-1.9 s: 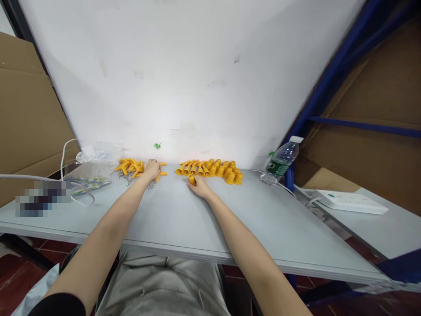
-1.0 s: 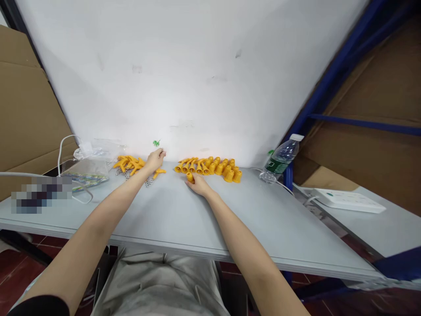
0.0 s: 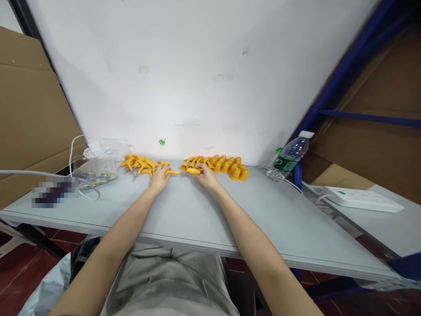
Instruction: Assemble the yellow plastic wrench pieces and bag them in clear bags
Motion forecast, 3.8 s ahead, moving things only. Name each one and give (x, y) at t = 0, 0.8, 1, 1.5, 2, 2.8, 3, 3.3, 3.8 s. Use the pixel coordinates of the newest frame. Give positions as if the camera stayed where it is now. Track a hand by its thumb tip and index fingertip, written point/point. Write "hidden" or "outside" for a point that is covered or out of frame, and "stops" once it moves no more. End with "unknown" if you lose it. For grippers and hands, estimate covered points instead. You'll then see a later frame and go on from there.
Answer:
left hand: (168, 173)/(171, 170) (171, 171)/(174, 163) stops
right hand: (193, 174)/(194, 169) (190, 172)/(190, 166) (189, 172)/(189, 165) (189, 172)/(188, 166) (190, 172)/(192, 165) (192, 170)/(192, 161) (191, 169)/(190, 161) (191, 168)/(191, 163) (192, 165)/(189, 166)

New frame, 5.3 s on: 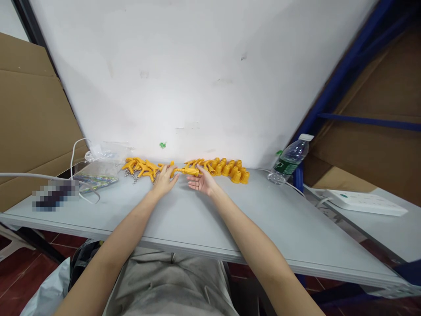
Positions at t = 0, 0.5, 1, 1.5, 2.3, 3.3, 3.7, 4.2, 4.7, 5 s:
yellow T-handle with metal spiral: (176, 171) (183, 155) (182, 160) stops
yellow plastic sleeve: (191, 171) (186, 161) (178, 167) stops
yellow T-handle with metal spiral: hidden hidden hidden hidden hidden (164, 167) (164, 167) (164, 171) (182, 180) (186, 181)
yellow plastic sleeve: (236, 177) (236, 177) (236, 177) (236, 177) (236, 177) (230, 174) (200, 176) stops
left hand: (177, 174)/(177, 167) (171, 171)/(172, 161) (172, 172)/(173, 164) (171, 173)/(174, 167) (172, 173)/(175, 168) (161, 173)/(165, 169) (162, 177)/(163, 174) (161, 169)/(163, 168) (174, 172)/(176, 173) (179, 185)/(181, 183)
right hand: (196, 165)/(189, 173) (181, 161)/(184, 156) (177, 169)/(178, 167) (176, 170)/(179, 167) (184, 167)/(183, 165) (230, 174)/(231, 171) (199, 180)/(200, 172) (194, 182)/(199, 182) stops

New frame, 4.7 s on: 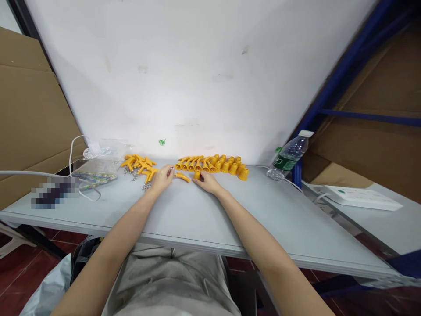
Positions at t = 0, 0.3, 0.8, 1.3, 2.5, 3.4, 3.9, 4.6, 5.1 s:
yellow T-handle with metal spiral: (181, 176) (185, 178) (183, 181) (166, 161) (170, 168) (172, 169) stops
yellow plastic sleeve: (197, 175) (197, 174) (193, 176) (195, 176) (189, 173) (189, 169) stops
left hand: (173, 169)/(175, 170) (179, 182)/(181, 180) (179, 183)/(183, 177) (168, 162)/(163, 157) (172, 167)/(169, 160) (173, 171)/(176, 163) (173, 171)/(175, 163) (176, 172)/(175, 165) (177, 172)/(176, 165)
right hand: (193, 179)/(198, 180) (194, 179)/(198, 179) (190, 181)/(192, 180) (191, 180)/(195, 181) (190, 176)/(188, 170) (195, 162)/(197, 175) (193, 168)/(196, 172) (193, 167)/(193, 167) (194, 163)/(194, 169)

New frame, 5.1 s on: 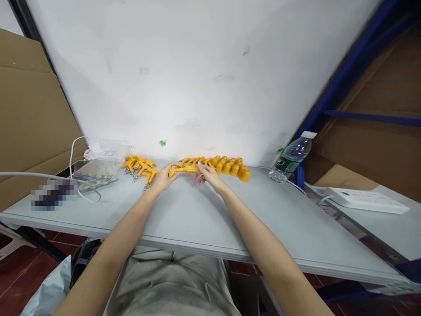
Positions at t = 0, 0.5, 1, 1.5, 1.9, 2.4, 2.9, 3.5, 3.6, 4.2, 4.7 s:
yellow T-handle with metal spiral: (174, 170) (175, 170) (175, 172) (185, 154) (184, 149) (178, 159) stops
yellow plastic sleeve: (189, 169) (189, 169) (190, 171) (195, 160) (192, 156) (174, 163) (172, 164) stops
yellow plastic sleeve: (245, 176) (245, 176) (245, 176) (245, 176) (245, 176) (245, 176) (245, 176) (245, 176) (245, 176) (244, 173) (234, 172)
left hand: (178, 173)/(176, 166) (179, 174)/(177, 166) (179, 175)/(177, 166) (177, 173)/(174, 159) (174, 172)/(173, 161) (172, 172)/(172, 162) (173, 172)/(173, 162) (172, 172)/(174, 163) (172, 172)/(174, 163) (157, 174)/(158, 170) (156, 172)/(154, 163)
right hand: (195, 164)/(194, 171) (195, 165)/(196, 173) (194, 164)/(193, 171) (201, 160)/(203, 162) (186, 155)/(190, 151) (175, 167)/(172, 162) (173, 167)/(170, 161) (172, 169)/(169, 160) (174, 169)/(171, 159) (238, 174)/(250, 170) (230, 177)/(236, 175)

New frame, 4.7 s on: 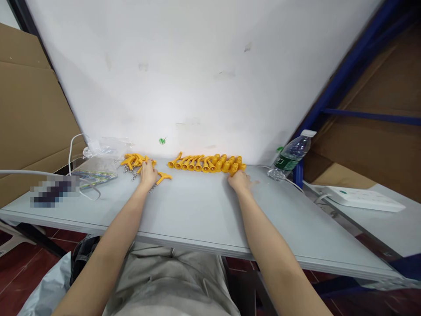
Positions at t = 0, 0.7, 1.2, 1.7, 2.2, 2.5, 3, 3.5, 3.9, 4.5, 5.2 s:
yellow T-handle with metal spiral: (150, 162) (162, 165) (161, 165) (175, 167) stops
yellow plastic sleeve: (234, 170) (193, 172) (190, 174) (193, 169) stops
left hand: (155, 170)/(154, 161) (168, 163)/(160, 165) (165, 164)/(158, 167) (176, 171)/(176, 164) stops
right hand: (229, 175)/(235, 173) (193, 175)/(192, 171) (192, 177)/(189, 173) (194, 172)/(192, 165) (193, 171)/(196, 164) (197, 169)/(198, 165) (199, 163)/(200, 169) (200, 161)/(201, 175) (197, 166)/(198, 171) (198, 160)/(198, 171) (197, 157)/(200, 171)

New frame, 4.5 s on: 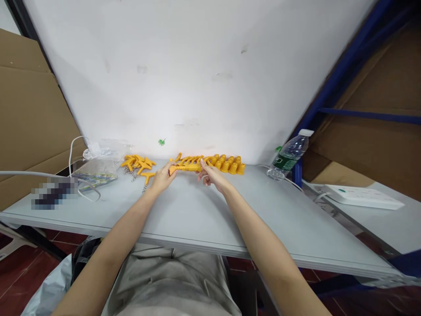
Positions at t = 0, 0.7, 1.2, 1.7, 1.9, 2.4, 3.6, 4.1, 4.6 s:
right hand: (197, 160)/(197, 171) (196, 158)/(199, 171) (194, 168)/(194, 164) (194, 167)/(194, 165) (194, 167)/(194, 165) (195, 166)/(197, 168) (194, 170)/(194, 163) (194, 170)/(196, 166) (195, 166)/(197, 168)

